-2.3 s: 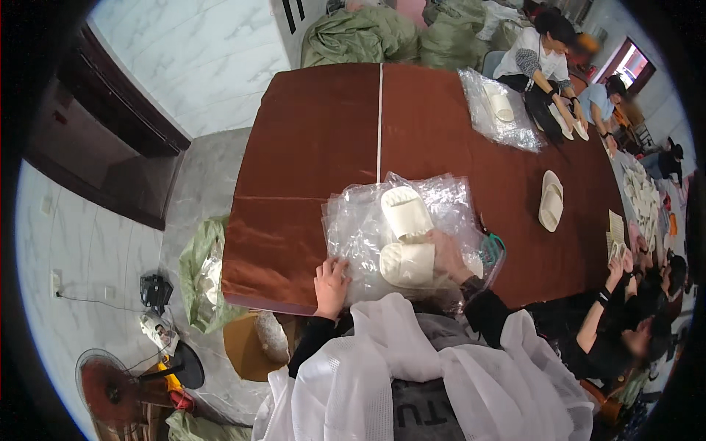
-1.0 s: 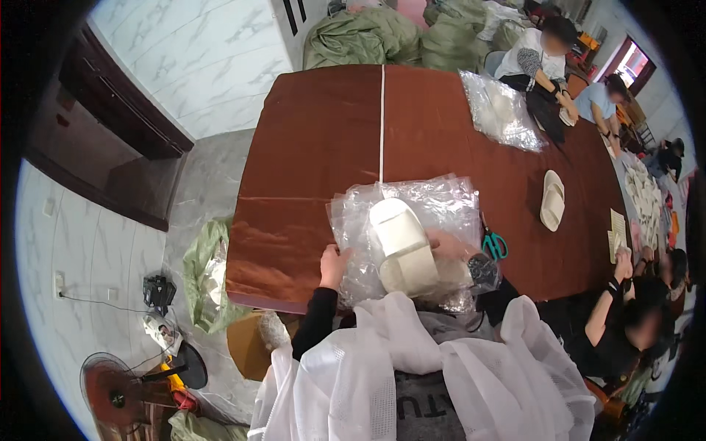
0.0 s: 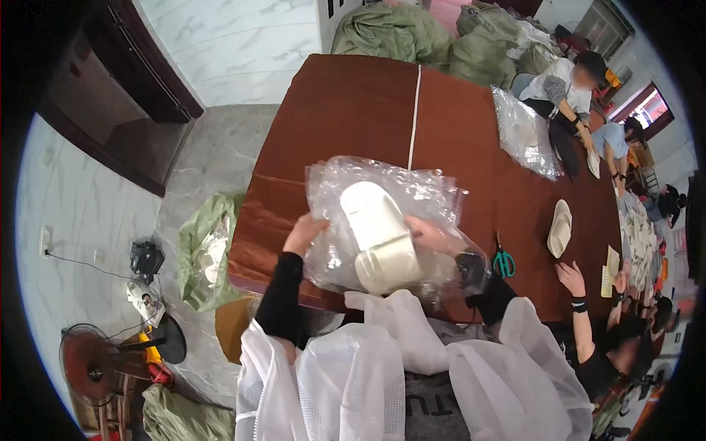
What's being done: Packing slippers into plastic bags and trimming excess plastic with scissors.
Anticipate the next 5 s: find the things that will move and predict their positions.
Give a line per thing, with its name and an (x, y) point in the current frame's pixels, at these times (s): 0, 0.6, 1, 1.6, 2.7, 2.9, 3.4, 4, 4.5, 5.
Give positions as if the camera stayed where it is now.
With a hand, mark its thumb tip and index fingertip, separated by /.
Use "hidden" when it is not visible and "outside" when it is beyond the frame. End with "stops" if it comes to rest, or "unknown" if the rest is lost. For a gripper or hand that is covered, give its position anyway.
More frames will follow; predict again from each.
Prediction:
pair of cream slippers: (382, 240) (364, 234) (480, 253) (550, 218) (541, 212) (540, 214) (547, 210) (459, 239) stops
clear plastic bag: (388, 240) (367, 235) (376, 220) stops
left hand: (327, 222)/(330, 218) (323, 234)/(316, 215) (320, 232)/(315, 212) (314, 235)/(309, 216) (313, 240)/(314, 224) (310, 248)/(311, 229) (306, 240)/(307, 223) (406, 224)/(405, 220) (462, 255)/(464, 246) (462, 260)/(463, 253)
right hand: (408, 240)/(402, 220) (394, 235)/(392, 221) (498, 255)/(500, 241) (416, 240)/(418, 218) (529, 214)/(534, 214) (539, 213)/(540, 208) (561, 227)/(561, 220) (496, 267)/(500, 250) (495, 277)/(502, 257) (492, 285)/(500, 264)

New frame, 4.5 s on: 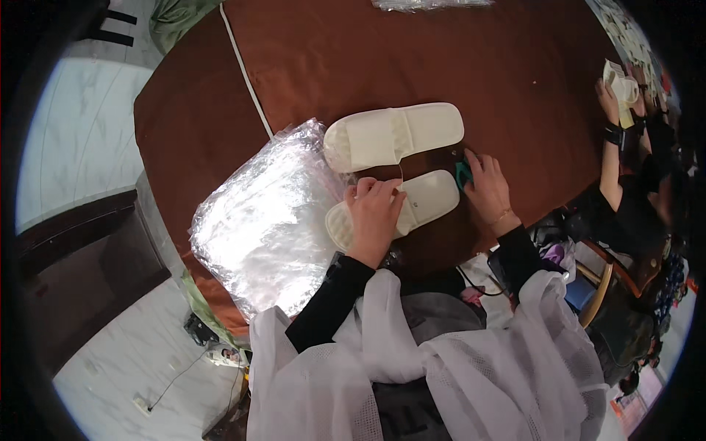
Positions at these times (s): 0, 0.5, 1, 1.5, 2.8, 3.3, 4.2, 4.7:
pair of cream slippers: (397, 168) (397, 168) (397, 168) (397, 168) (397, 168) (464, 52) (480, 8) (480, 8)
green-handled scissors: (463, 171) (467, 186) (430, 182) (475, 177) (443, 110) stops
left hand: (403, 197)/(399, 184) (408, 199)/(404, 189) (406, 199)/(405, 195) (405, 204)/(404, 201) (270, 259)/(274, 259) (273, 261)/(277, 263) (272, 262)/(274, 260) (276, 366)/(276, 364)
right hand: (472, 182)/(468, 152) (470, 202)/(464, 174) (431, 195)/(424, 167) (474, 189)/(477, 161) (404, 166)/(401, 159) (507, 35)/(489, 31) (433, 115)/(412, 91) (340, 211)/(316, 199)

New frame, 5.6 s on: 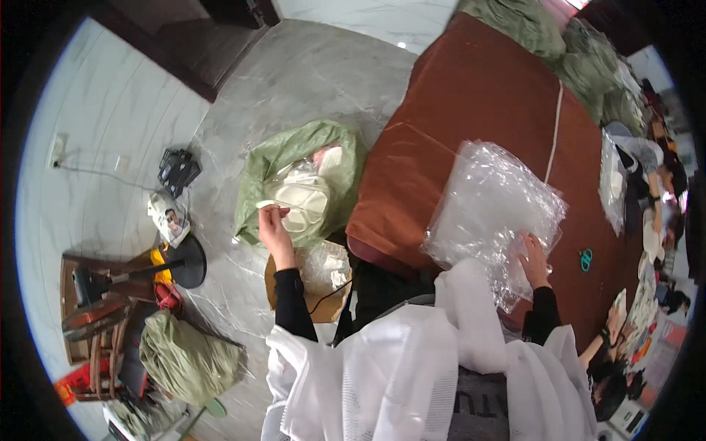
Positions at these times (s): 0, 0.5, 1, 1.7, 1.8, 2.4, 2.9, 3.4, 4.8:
pair of cream slippers: (302, 203) (494, 218) (500, 205) (492, 210) (488, 210) (487, 213) (480, 238) (473, 232) (472, 244)
clear plastic bag: (298, 198) (515, 221) (514, 211) (507, 215) (504, 220) (497, 225) (498, 245) (487, 237) (481, 238)
left hand: (274, 210)/(277, 209) (472, 167)/(475, 161) (475, 224)/(468, 208) (434, 226)/(442, 209) (423, 223)/(433, 205) (445, 222)/(441, 199) (427, 215)/(436, 193) (429, 210)/(433, 187) (424, 211)/(427, 188)
right hand: (522, 256)/(525, 232) (511, 250)/(511, 229) (506, 250)/(508, 239) (510, 254)/(510, 243) (523, 258)/(522, 251) (528, 233)/(530, 228) (528, 266)/(521, 266) (503, 248)/(507, 241) (496, 254)/(495, 247)

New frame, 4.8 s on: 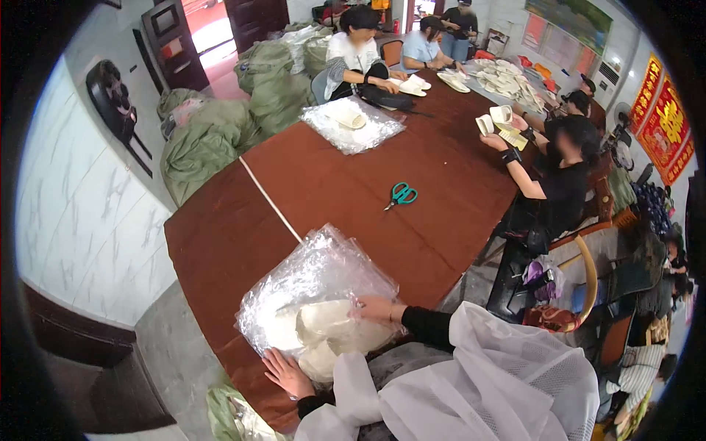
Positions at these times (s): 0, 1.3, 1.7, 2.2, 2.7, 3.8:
pair of cream slippers: (331, 334) (415, 218) (309, 293) (314, 319) (302, 328) (309, 317)
pair of cream slippers: hidden hidden hidden hidden (243, 431) (257, 413)
clear plastic bag: (327, 326) (317, 314) stops
clear plastic bag: hidden hidden hidden hidden (243, 431) (258, 420)
left hand: (291, 357)/(271, 348) (292, 351)/(274, 341) (292, 351)/(276, 341) (292, 349)/(275, 340) (271, 364)/(261, 359) (266, 428)/(266, 428)
right hand: (349, 315)/(349, 307) (460, 202)/(456, 199) (371, 262)/(365, 260) (343, 315)/(337, 300) (330, 307)/(326, 299) (340, 309)/(336, 298)

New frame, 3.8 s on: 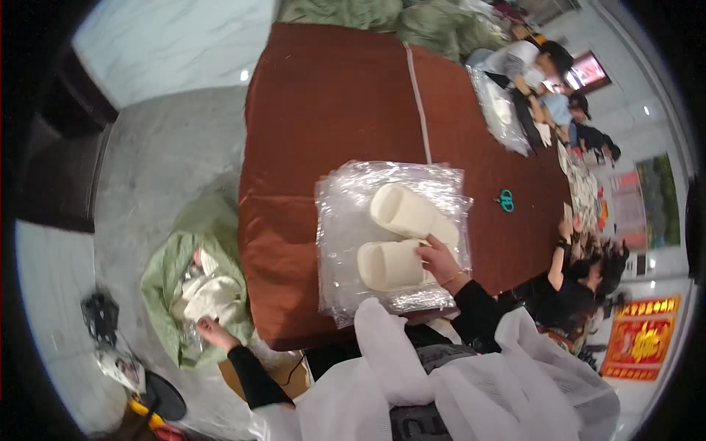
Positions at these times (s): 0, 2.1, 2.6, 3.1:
pair of cream slippers: (406, 240) (598, 235) stops
pair of cream slippers: (212, 298) (449, 248) (422, 240) (408, 241)
clear plastic bag: (207, 306) (454, 251) (424, 245) (418, 245)
left hand: (204, 317)/(203, 316) (360, 274)/(341, 255) (362, 275)/(344, 257) (359, 274)/(334, 255)
right hand: (418, 250)/(415, 236) (499, 237)/(491, 237) (443, 232)/(436, 226) (381, 245)/(383, 222)

